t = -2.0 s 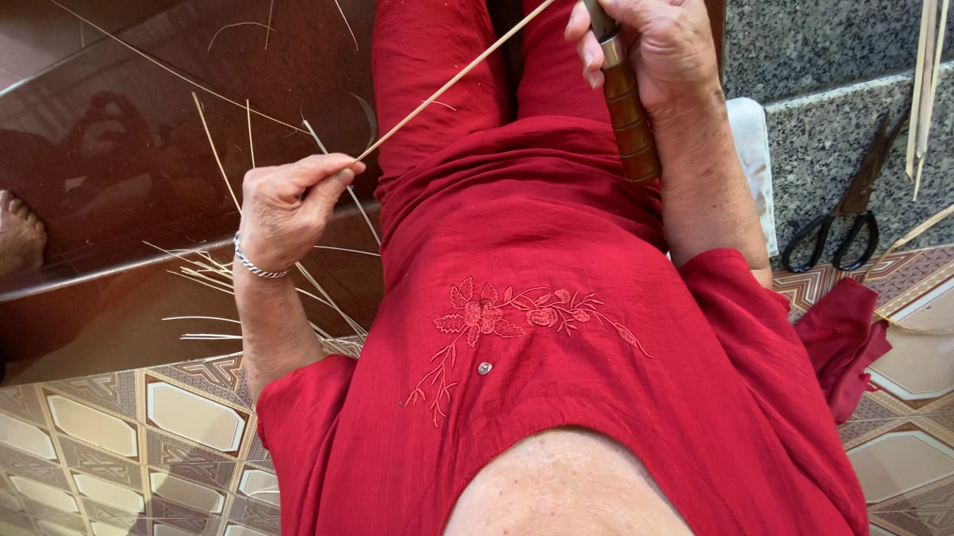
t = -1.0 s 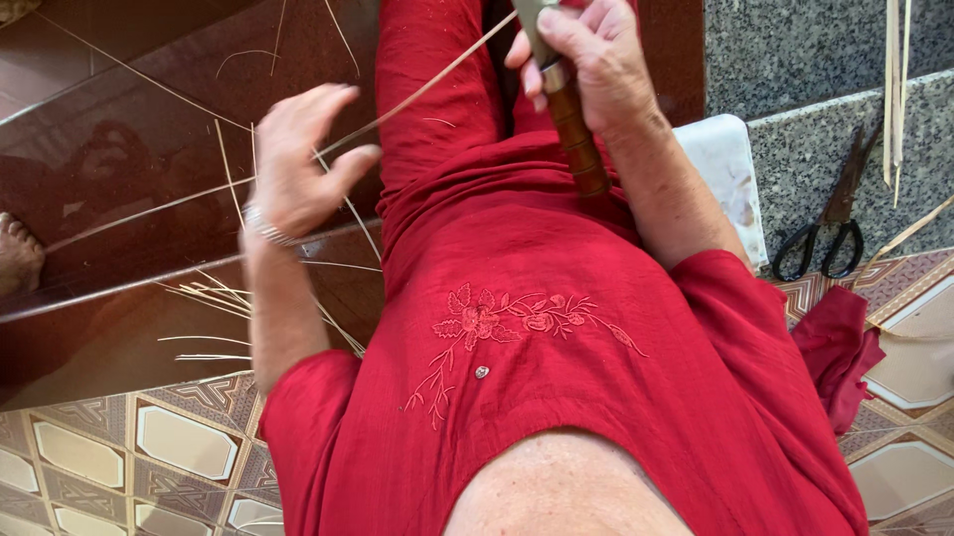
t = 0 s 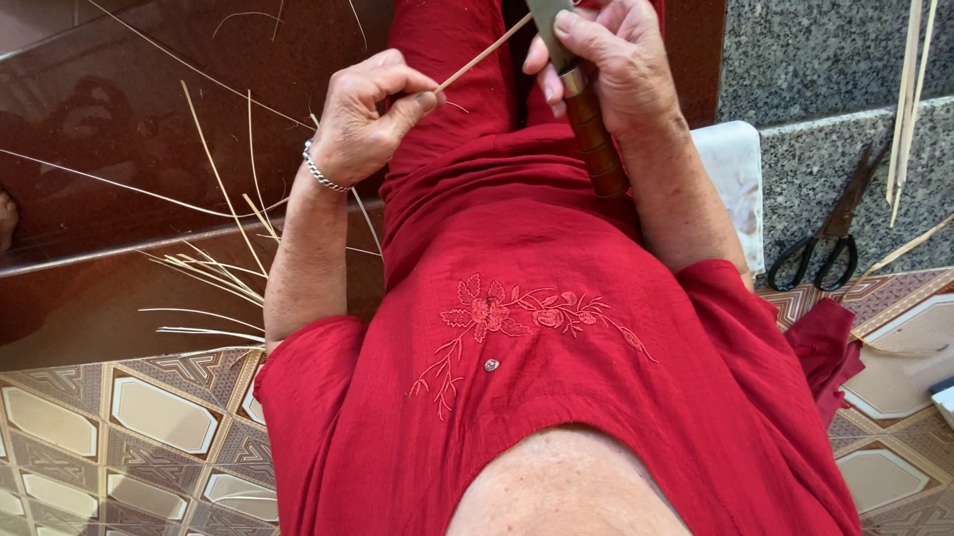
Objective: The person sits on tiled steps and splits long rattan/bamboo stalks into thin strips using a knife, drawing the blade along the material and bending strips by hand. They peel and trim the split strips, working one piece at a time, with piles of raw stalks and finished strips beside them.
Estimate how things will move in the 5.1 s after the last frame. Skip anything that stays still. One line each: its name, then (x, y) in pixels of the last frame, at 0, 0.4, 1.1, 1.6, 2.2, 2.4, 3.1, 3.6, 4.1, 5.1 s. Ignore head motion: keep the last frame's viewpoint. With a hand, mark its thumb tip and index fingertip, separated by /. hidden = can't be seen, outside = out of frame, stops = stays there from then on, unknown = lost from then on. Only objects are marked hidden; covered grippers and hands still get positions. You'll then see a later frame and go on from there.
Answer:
knife with ribbed wooden handle: (574, 82) (603, 66) (621, 48) (553, 100) (567, 98) (583, 84) (628, 63) (556, 114) (575, 101) (606, 86)
long thin bamboo strip: (440, 89) (399, 116) (353, 120) (368, 134) (344, 142) (323, 157) (393, 118) (331, 188) (314, 192) (310, 230)
left hand: (436, 100)/(439, 99) (390, 128)/(393, 126) (344, 131)/(345, 113) (503, 41)/(507, 32) (474, 73)/(469, 73) (454, 84)/(451, 85) (386, 125)/(384, 123) (496, 67)/(503, 48) (467, 94)/(470, 83) (525, 76)/(520, 37)
right hand: (565, 19)/(547, 57) outside/(584, 26) outside/(604, 9) (547, 36)/(546, 9) (556, 34)/(551, 15) (578, 22)/(568, 29) outside/(620, 23) (543, 51)/(537, 26) (569, 40)/(562, 39) (614, 17)/(599, 55)

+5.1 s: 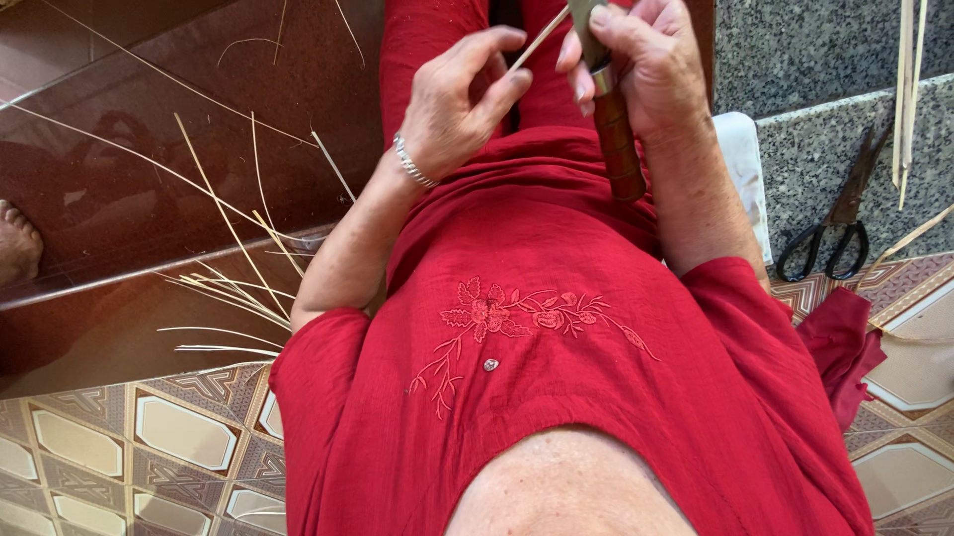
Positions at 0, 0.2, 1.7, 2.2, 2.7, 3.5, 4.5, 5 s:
knife with ribbed wooden handle: (604, 82) (612, 95) hidden hidden hidden (597, 124) (754, 58) (566, 133)
long thin bamboo strip: (316, 240) (317, 238) (489, 145) (429, 158) (371, 170) (366, 168) (417, 124) (360, 162)
left hand: (521, 77)/(513, 39) (551, 34)/(547, 27) (531, 73)/(533, 78) (431, 54)/(414, 44) (510, 73)/(508, 71) (489, 106)/(496, 95) (406, 136)/(411, 129) (460, 107)/(463, 97)
right hand: (608, 13)/(595, 52) (616, 26)/(615, 74) unknown

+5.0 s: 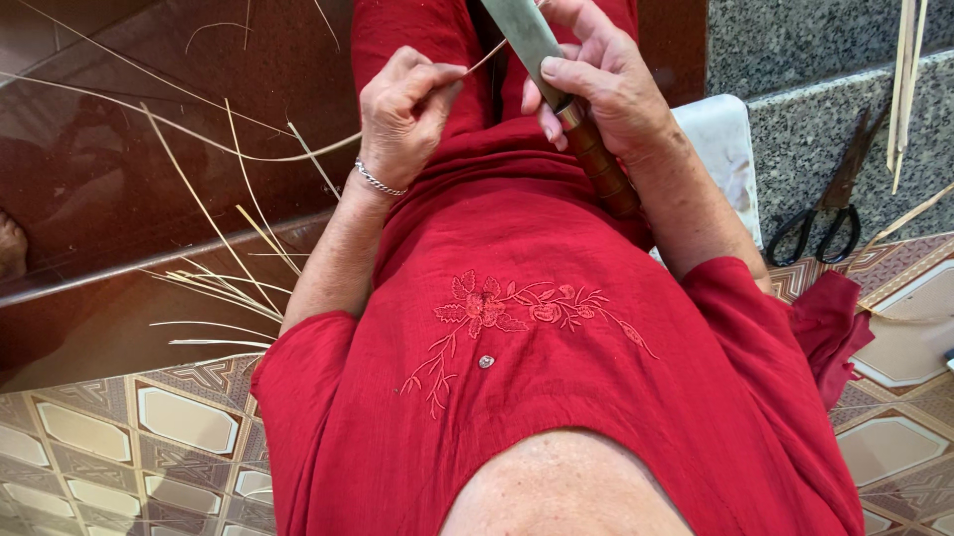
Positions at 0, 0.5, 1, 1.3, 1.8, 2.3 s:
knife with ribbed wooden handle: (569, 113) (560, 121) (562, 110) (557, 112) (594, 96) (686, 48)
long thin bamboo strip: (352, 140) (375, 129) (372, 92) (379, 117) (373, 142) (337, 168)
left hand: (458, 82)/(461, 72) (492, 55)/(496, 42) (486, 41)/(488, 9) (491, 42)/(495, 32) (486, 79)/(489, 71) (444, 104)/(448, 95)
right hand: (551, 59)/(532, 7) (538, 69)/(523, 6) (546, 54)/(532, 2) (543, 54)/(532, 15) (590, 32)/(579, 24) outside/(685, 15)

